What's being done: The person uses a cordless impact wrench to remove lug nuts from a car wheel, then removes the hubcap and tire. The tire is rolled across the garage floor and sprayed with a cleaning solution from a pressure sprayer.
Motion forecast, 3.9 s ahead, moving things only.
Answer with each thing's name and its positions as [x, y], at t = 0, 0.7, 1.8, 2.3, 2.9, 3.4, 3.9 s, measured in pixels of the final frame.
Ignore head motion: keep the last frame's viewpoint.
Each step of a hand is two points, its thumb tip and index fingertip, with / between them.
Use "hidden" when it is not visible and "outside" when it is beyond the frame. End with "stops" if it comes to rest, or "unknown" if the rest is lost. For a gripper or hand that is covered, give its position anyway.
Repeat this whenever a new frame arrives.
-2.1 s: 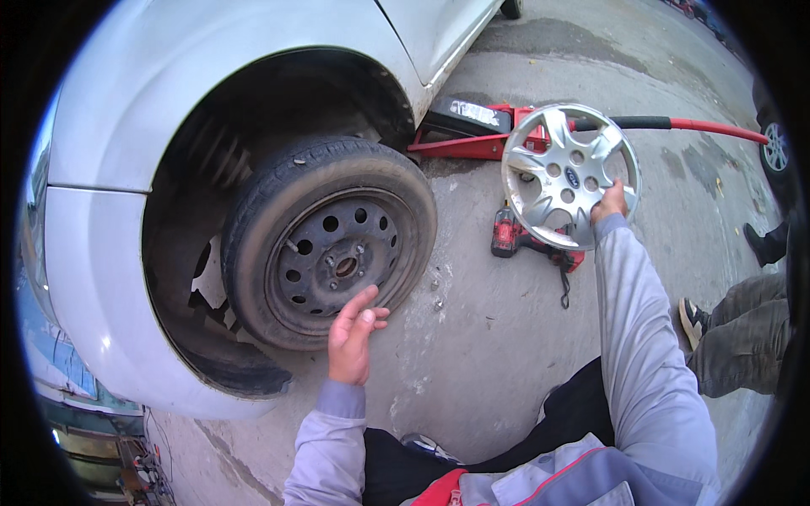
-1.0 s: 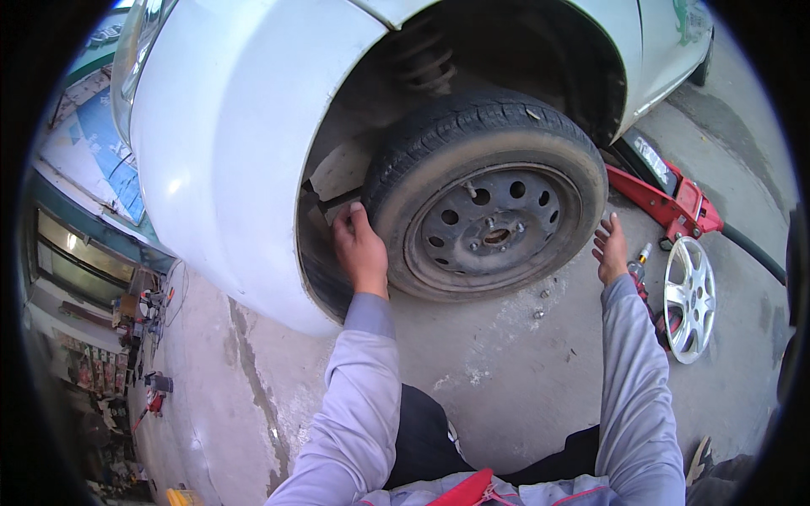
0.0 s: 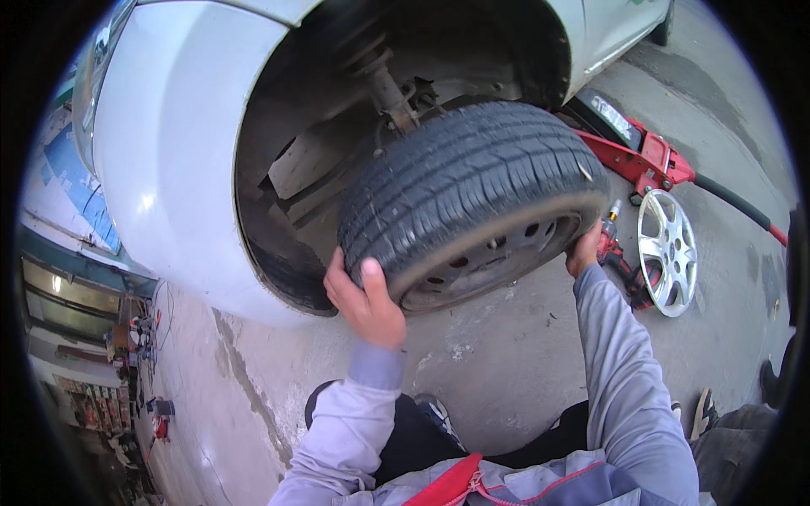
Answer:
car tire on black steel rim: [472, 206] [480, 230] [474, 228] [455, 232] [453, 251] [494, 252] [550, 253]
left hand: [368, 265]/[338, 250] [415, 323]/[346, 292] [408, 326]/[345, 291] [429, 322]/[351, 291] [453, 338]/[366, 302] [469, 379]/[399, 315] [391, 315]/[378, 285]
right hand: [598, 211]/[573, 203] [611, 216]/[595, 228] [608, 241]/[610, 216] [581, 303]/[590, 234] [569, 273]/[596, 190] [634, 207]/[630, 182] [670, 192]/[640, 173]

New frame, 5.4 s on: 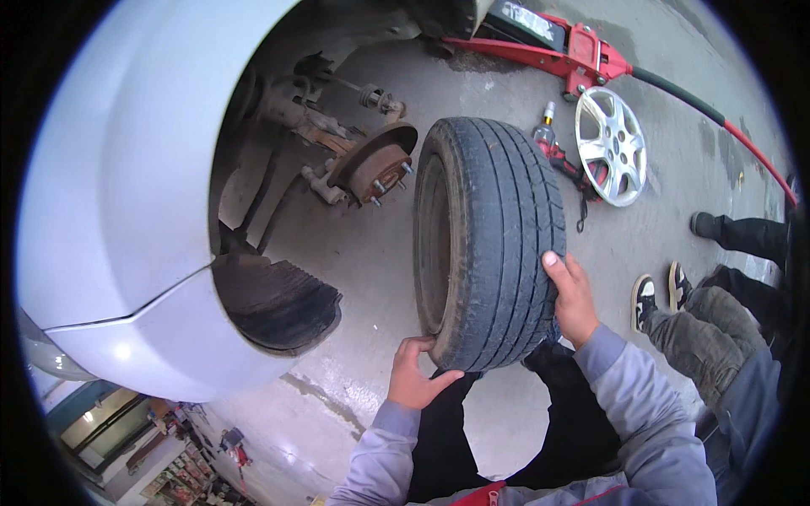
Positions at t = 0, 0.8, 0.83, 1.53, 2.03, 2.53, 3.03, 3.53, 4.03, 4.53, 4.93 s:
car tire on black steel rim: [489, 243] [497, 297] [498, 301] [498, 327] [490, 332] [503, 342] [481, 376] [475, 392] [473, 405] stops
left hand: [460, 376]/[432, 344] [495, 339]/[474, 325] [490, 347]/[470, 331] [491, 350]/[440, 329] [471, 374]/[428, 345] [480, 410]/[441, 381] [454, 446]/[419, 419] [437, 422]/[413, 413] [442, 445]/[419, 432] [435, 456]/[415, 441] [436, 460]/[415, 444]
right hand: [549, 258]/[536, 252] [535, 346]/[534, 332] [527, 355]/[533, 339] [489, 431]/[514, 401] [518, 363]/[556, 322] [492, 378]/[501, 335] [468, 432]/[470, 399] [474, 473]/[461, 450] [498, 462]/[491, 434] [522, 412]/[531, 378] [558, 347]/[585, 323]

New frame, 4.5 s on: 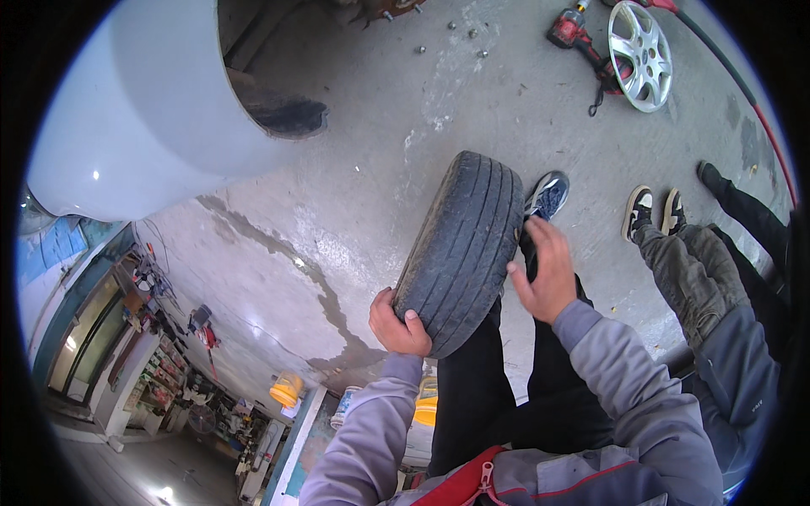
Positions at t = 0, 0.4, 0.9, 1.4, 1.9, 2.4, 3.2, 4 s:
car tire on black steel rim: [459, 252] [458, 256] [454, 261] [453, 262] [454, 263] [449, 258] [530, 177] [515, 181]
left hand: [414, 309]/[392, 289] [413, 315]/[391, 294] [417, 319]/[395, 299] [411, 329]/[387, 304] [393, 263]/[396, 265] [426, 229]/[423, 253] [464, 223]/[453, 203] [478, 214]/[435, 179]
right hand: [519, 266]/[535, 226] [562, 207]/[592, 192] [494, 277]/[509, 235] [501, 282]/[531, 240] [487, 284]/[481, 279] [494, 251]/[471, 263] [519, 285]/[531, 237] [553, 253]/[574, 206]

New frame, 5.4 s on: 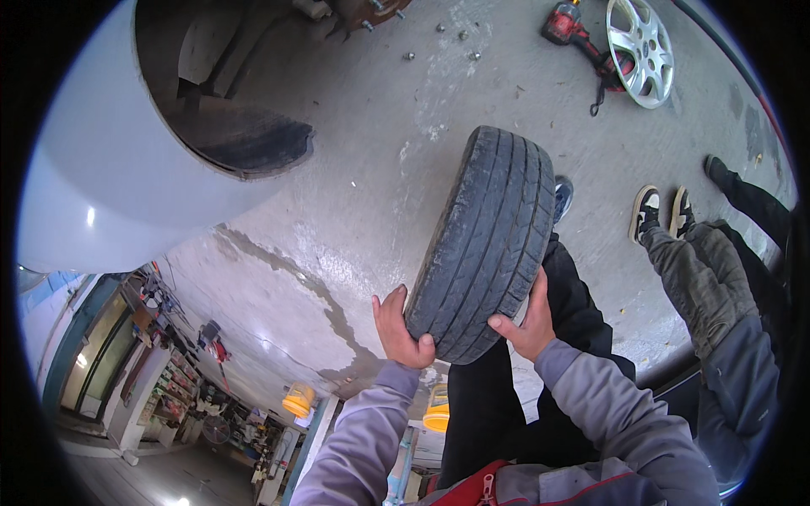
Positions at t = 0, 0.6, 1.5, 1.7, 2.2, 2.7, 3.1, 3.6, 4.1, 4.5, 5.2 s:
car tire on black steel rim: [482, 243] [470, 262] [468, 267] [466, 269] [470, 275] [455, 283] [438, 290] [439, 289] [431, 299] [404, 320] [341, 338]
left hand: [433, 335]/[400, 290] [416, 352]/[386, 309] [432, 295]/[402, 272] [430, 306]/[402, 280] [434, 326]/[405, 298] [440, 332]/[411, 304] [444, 308]/[415, 280] [460, 303]/[437, 267] [445, 332]/[429, 295] [414, 343]/[403, 308] [397, 375]/[383, 367]
right hand: [488, 321]/[529, 255] [464, 354]/[505, 294] [489, 331]/[532, 278] [494, 319]/[530, 268] [496, 300]/[531, 265] [443, 318]/[453, 272] [447, 296]/[457, 249] [470, 295]/[491, 249] [454, 325]/[450, 266] [434, 343]/[431, 292] [332, 339]/[326, 307]

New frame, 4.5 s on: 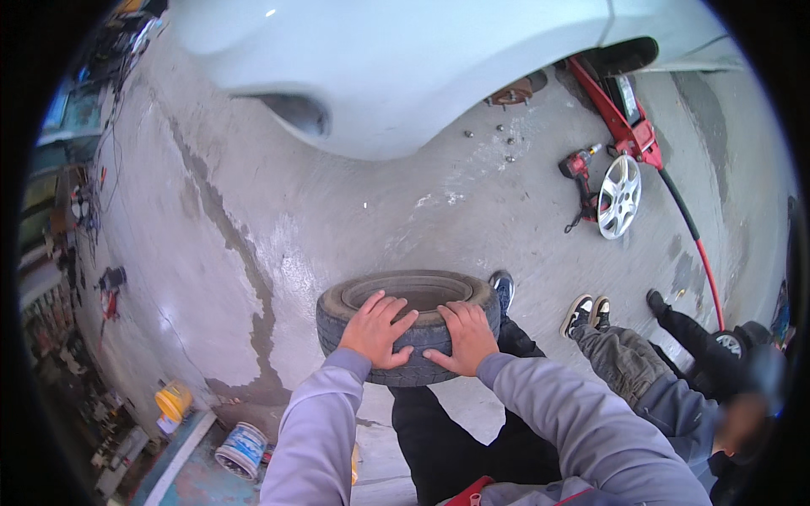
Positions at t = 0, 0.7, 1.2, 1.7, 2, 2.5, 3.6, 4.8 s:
car tire on black steel rim: [408, 325] [312, 332] [285, 291] [228, 305] [191, 317] [176, 351] [161, 380] [162, 378]
left hand: [409, 349]/[414, 312] [353, 390]/[332, 381] [333, 405]/[336, 398] [271, 387]/[281, 381] [234, 366]/[249, 364] [177, 358]/[200, 352] [184, 399]/[194, 395] [147, 380]/[160, 394]
right hand: [429, 353]/[444, 306] [305, 328]/[322, 291] [285, 281]/[310, 254] [209, 270]/[228, 254] [180, 303]/[189, 283] [159, 335]/[161, 315] [150, 382]/[149, 377] [132, 355]/[138, 349]

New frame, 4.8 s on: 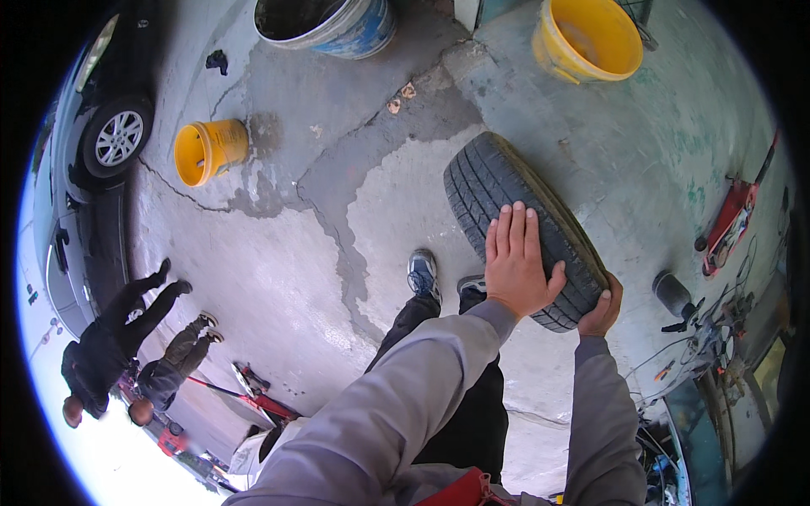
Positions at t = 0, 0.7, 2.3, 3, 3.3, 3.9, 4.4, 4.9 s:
car tire on black steel rim: [525, 228] [529, 223] [495, 204] [517, 200] [500, 202] [484, 240] [497, 243] [511, 250]
left hand: [556, 264]/[528, 211] [466, 199]/[443, 159] [514, 199]/[484, 179] [506, 190]/[481, 164] [507, 158]/[474, 142] [453, 196]/[441, 214] [480, 252]/[456, 205] [503, 264]/[484, 215]
right hand: [608, 290]/[605, 270] [549, 243]/[571, 231] [382, 241]/[388, 238] [429, 241]/[425, 246] [486, 284]/[487, 271] [470, 288]/[466, 272] [478, 279]/[485, 276] [514, 272]/[510, 275]

